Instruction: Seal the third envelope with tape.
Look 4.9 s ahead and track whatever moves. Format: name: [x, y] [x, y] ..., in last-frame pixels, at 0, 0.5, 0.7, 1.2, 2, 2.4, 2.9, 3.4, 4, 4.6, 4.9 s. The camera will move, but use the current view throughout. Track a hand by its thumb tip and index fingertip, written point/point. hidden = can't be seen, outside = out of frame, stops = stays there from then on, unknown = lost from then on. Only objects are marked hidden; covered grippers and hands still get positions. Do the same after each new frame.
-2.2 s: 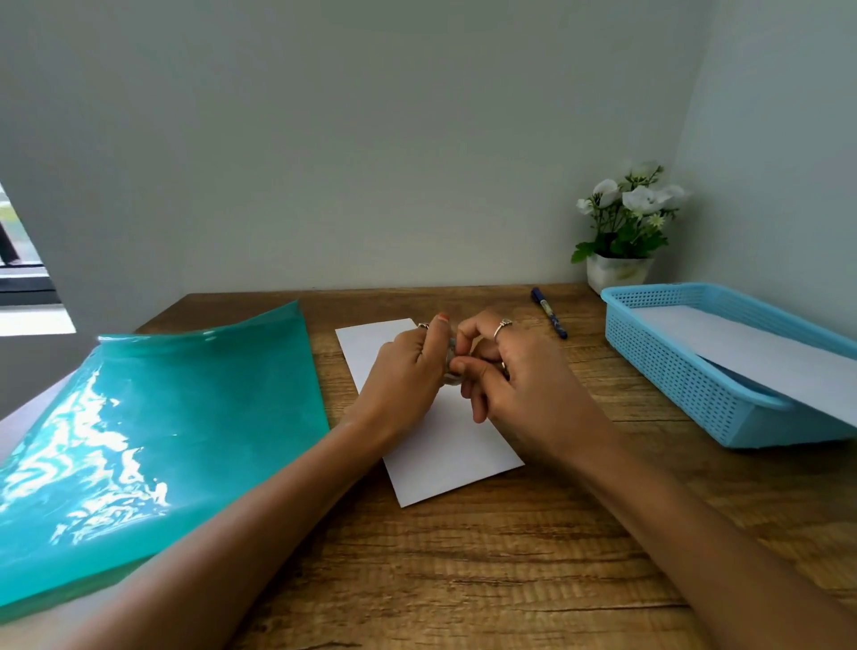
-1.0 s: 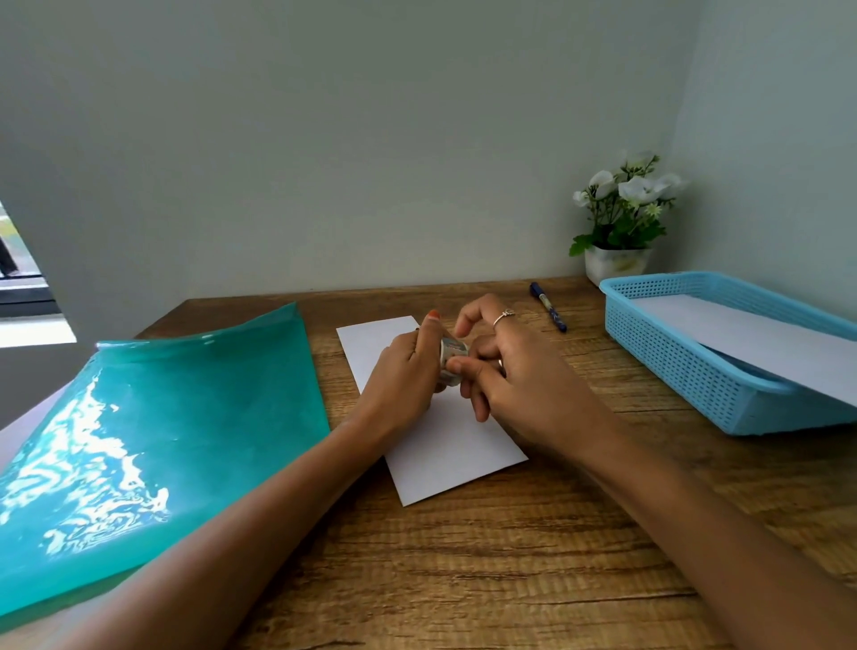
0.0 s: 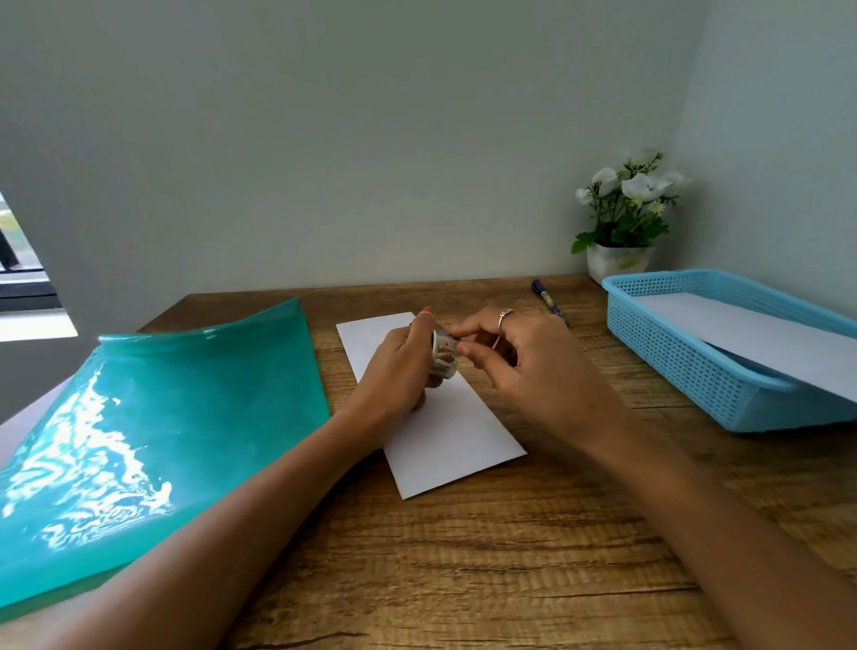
patterned tape roll: [443, 354] [454, 364] [453, 366] [452, 362] [459, 372] [459, 367] stops
left hand: [428, 302]/[442, 331] [438, 306]/[460, 339] [441, 308]/[464, 346] [439, 308]/[458, 340] [451, 315]/[465, 353] [450, 320]/[466, 362] [441, 314]/[462, 349] [445, 317]/[464, 356] [439, 314]/[458, 346] stops
right hand: [460, 343]/[442, 325] [463, 350]/[456, 350] [460, 350]/[457, 352] [465, 343]/[450, 331] [465, 360]/[464, 363] [462, 357]/[467, 360] [462, 349]/[451, 342] [460, 353]/[459, 355] [463, 344]/[451, 338] [464, 361]/[460, 362] [460, 355]/[460, 354]

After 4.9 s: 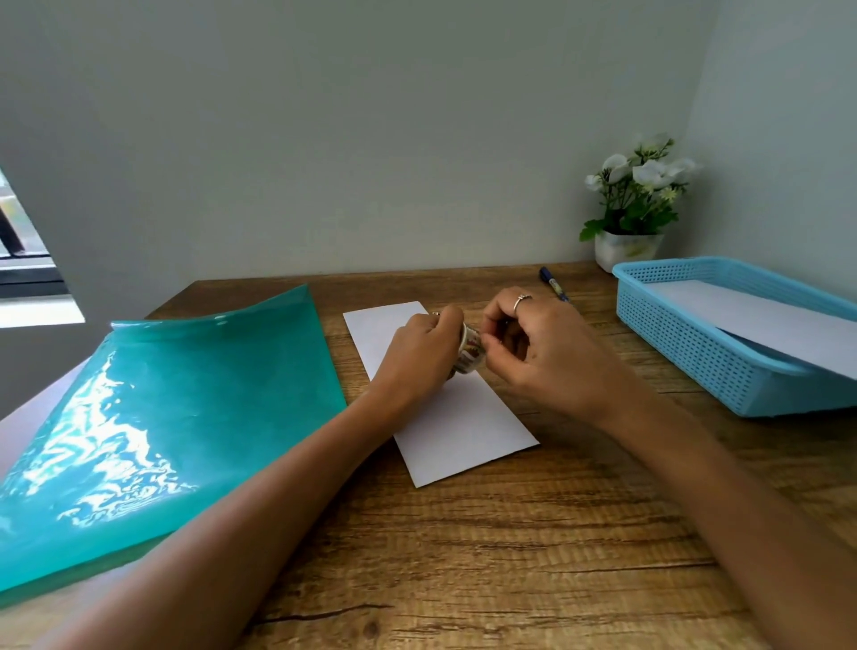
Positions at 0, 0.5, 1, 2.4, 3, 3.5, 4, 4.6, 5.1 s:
patterned tape roll: [470, 350] [464, 348] [463, 349] [458, 337] [453, 334] [473, 336] [480, 337] [469, 350] [464, 353]
left hand: [453, 300]/[471, 337] [445, 300]/[464, 334] [448, 300]/[465, 336] [442, 301]/[463, 331] [435, 303]/[457, 341] [453, 296]/[480, 343] [475, 327]/[491, 317] [471, 344]/[479, 327] [460, 361]/[467, 338]
right hand: [476, 339]/[475, 339] [470, 339]/[458, 328] [468, 331]/[461, 331] [470, 322]/[460, 318] [470, 323]/[460, 318] [483, 299]/[480, 301] [482, 306]/[485, 306] [479, 330]/[471, 322] [476, 334]/[468, 328]

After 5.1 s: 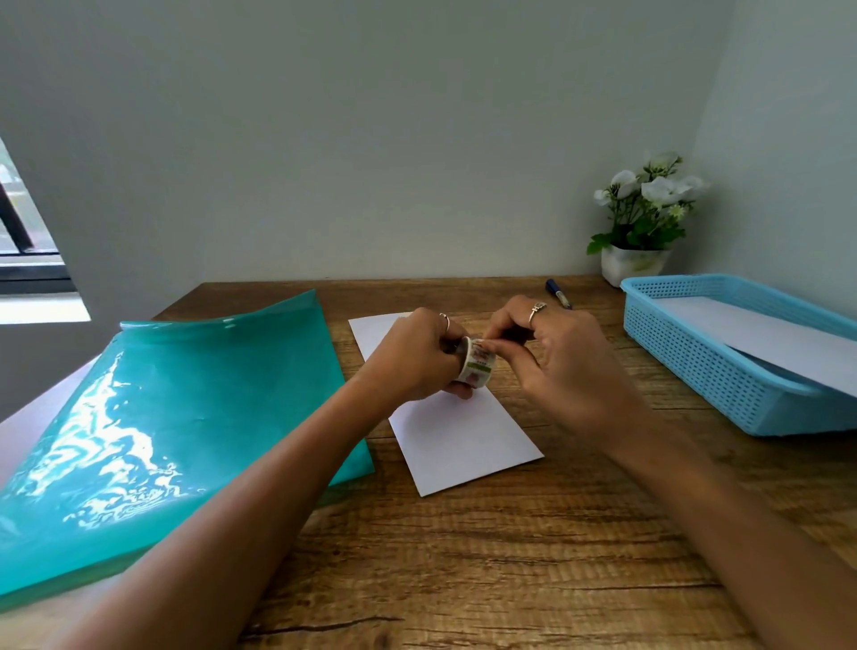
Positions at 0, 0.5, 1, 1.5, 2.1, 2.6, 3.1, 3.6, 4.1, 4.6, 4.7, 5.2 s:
patterned tape roll: [474, 363] [472, 364] [470, 364] [467, 365] [465, 365] [465, 367] [464, 361] [481, 364] [495, 365] [506, 351] [505, 350] [512, 349]
left hand: [469, 371]/[475, 348] [466, 373]/[469, 350] [463, 370]/[465, 351] [459, 368]/[466, 356] [459, 364]/[460, 366] [457, 368]/[461, 376] [451, 360]/[457, 372] [489, 363]/[513, 346] [493, 360]/[511, 335] [507, 318]/[512, 340] [509, 325]/[514, 346] [521, 330]/[530, 337]
right hand: [487, 345]/[480, 339] [488, 345]/[481, 338] [487, 345]/[480, 337] [484, 345]/[477, 337] [486, 343]/[479, 333] [486, 339]/[479, 330] [489, 333]/[485, 323] [510, 308]/[511, 303] [519, 307]/[522, 302] [530, 298]/[534, 286] [531, 298]/[535, 284] [521, 311]/[526, 286]

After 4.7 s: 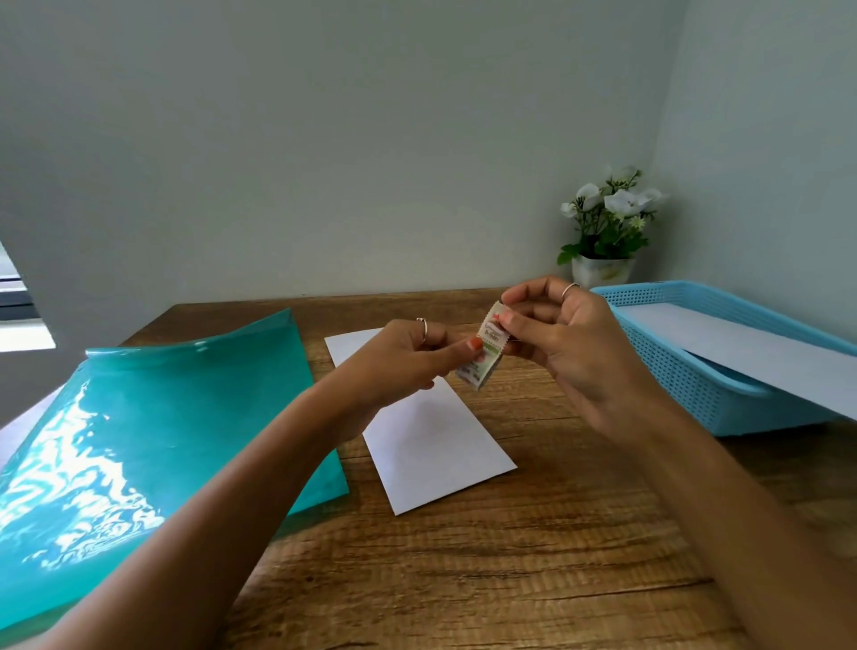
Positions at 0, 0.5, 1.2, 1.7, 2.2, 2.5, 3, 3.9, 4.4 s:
patterned tape roll: [475, 365] [482, 363] [466, 342] [453, 342] [454, 341] [456, 339] [459, 336] [456, 320] [518, 361]
small piece of patterned tape: hidden hidden hidden hidden hidden hidden hidden [512, 322] [560, 302]
left hand: [478, 340]/[484, 360] [489, 344]/[498, 351] [471, 317]/[483, 340] [477, 329]/[479, 340] [476, 323]/[481, 337] [474, 319]/[483, 337] [474, 314]/[488, 329] [453, 302]/[468, 307] [522, 357]/[520, 356]
right hand: [497, 312]/[500, 299] [488, 326]/[493, 301] [494, 325]/[503, 303] [479, 324]/[476, 317] [481, 327]/[473, 329] [482, 325]/[472, 329] [484, 320]/[476, 322] [506, 309]/[500, 306] [564, 288]/[554, 282]

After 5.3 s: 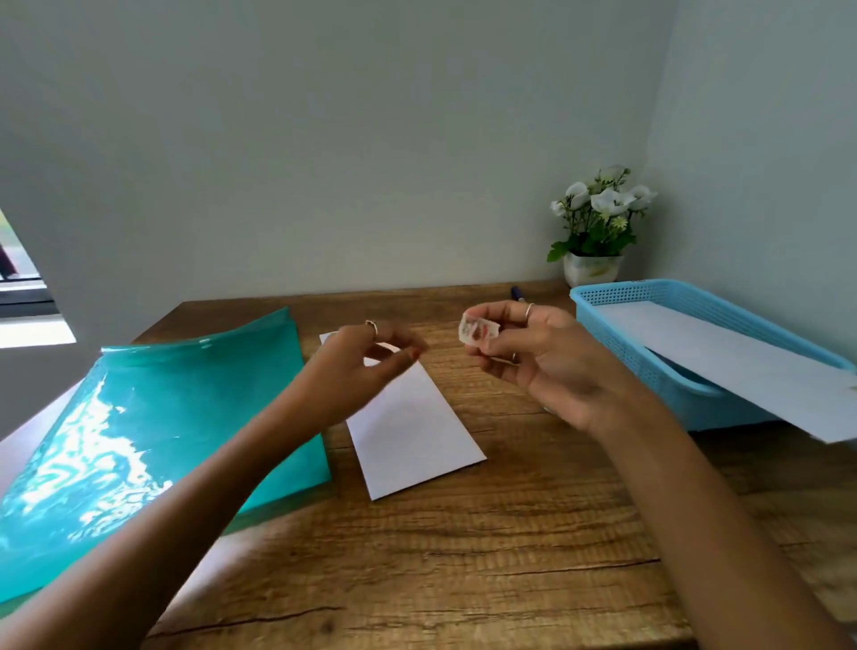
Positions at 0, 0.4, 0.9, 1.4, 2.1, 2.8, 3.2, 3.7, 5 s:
small piece of patterned tape: [478, 331] [451, 368] [435, 359] [428, 347] [471, 320] [458, 431] [459, 433] [454, 439] [455, 442]
left hand: [419, 349]/[434, 343] [444, 362]/[448, 353] [429, 358]/[429, 338] [425, 355]/[419, 337] [388, 342]/[390, 322] [430, 462]/[413, 377] stops
right hand: [476, 348]/[463, 319] [458, 391]/[433, 358] [444, 389]/[415, 344] [433, 347]/[441, 349] [466, 312]/[459, 319] [442, 432]/[443, 432] [443, 432]/[442, 435] [440, 447]/[438, 438] [441, 413]/[448, 406]

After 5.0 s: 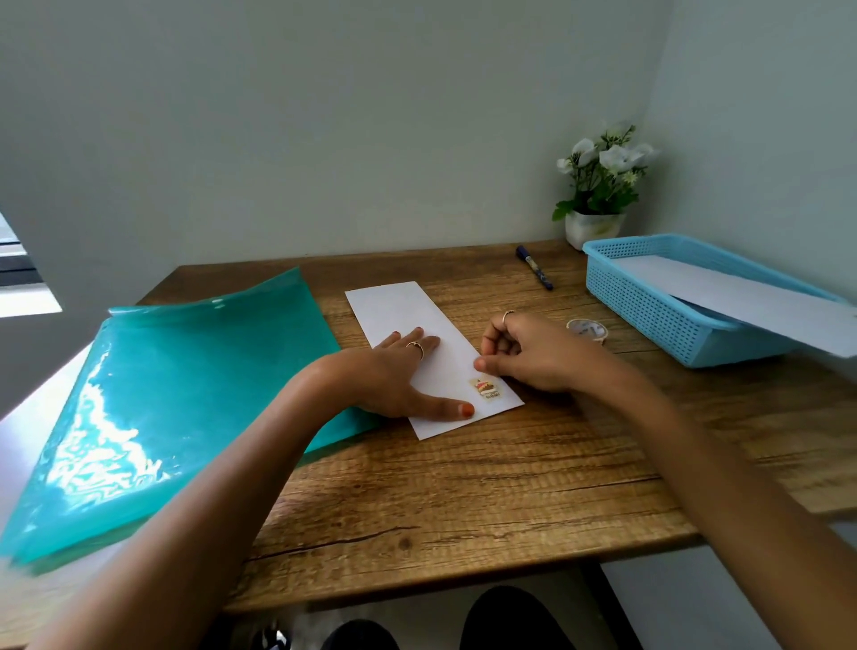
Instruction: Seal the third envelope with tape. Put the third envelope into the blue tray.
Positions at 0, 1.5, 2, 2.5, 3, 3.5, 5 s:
white envelope: [435, 357] [461, 313] [814, 259] [762, 287] [745, 296] [701, 291] hidden
small piece of patterned tape: [483, 387] [526, 338] hidden hidden hidden hidden hidden
left hand: [467, 409]/[441, 333] [459, 317]/[398, 253] [514, 299]/[484, 241] [504, 338]/[488, 281] [510, 347]/[502, 291] [325, 309]/[259, 245] [243, 383]/[223, 327]
right hand: [469, 362]/[475, 355] [511, 337]/[524, 303] outside outside [839, 307]/[855, 308] [587, 177]/[598, 172] [252, 308]/[246, 312]

